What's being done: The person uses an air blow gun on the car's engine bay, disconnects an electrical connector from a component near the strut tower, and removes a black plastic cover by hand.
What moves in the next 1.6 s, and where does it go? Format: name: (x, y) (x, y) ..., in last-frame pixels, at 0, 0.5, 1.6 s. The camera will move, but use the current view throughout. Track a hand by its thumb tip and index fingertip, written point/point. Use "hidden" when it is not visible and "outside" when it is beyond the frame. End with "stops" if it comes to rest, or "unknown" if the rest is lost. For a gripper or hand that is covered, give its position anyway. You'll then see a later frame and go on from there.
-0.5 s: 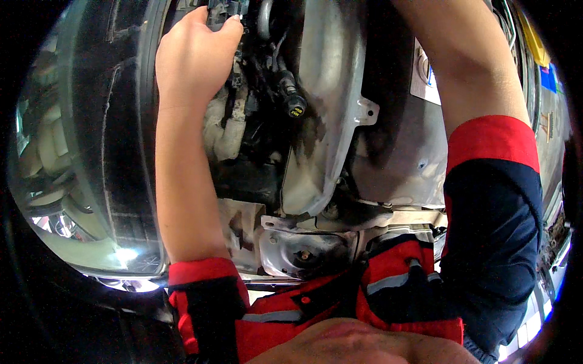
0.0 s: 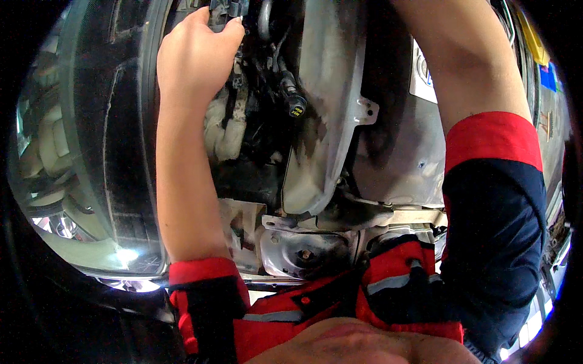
black electrical connector: (226, 10) (228, 8) (237, 4)
left hand: (240, 19)/(220, 22) (234, 21)/(214, 31) (225, 16)/(206, 16)

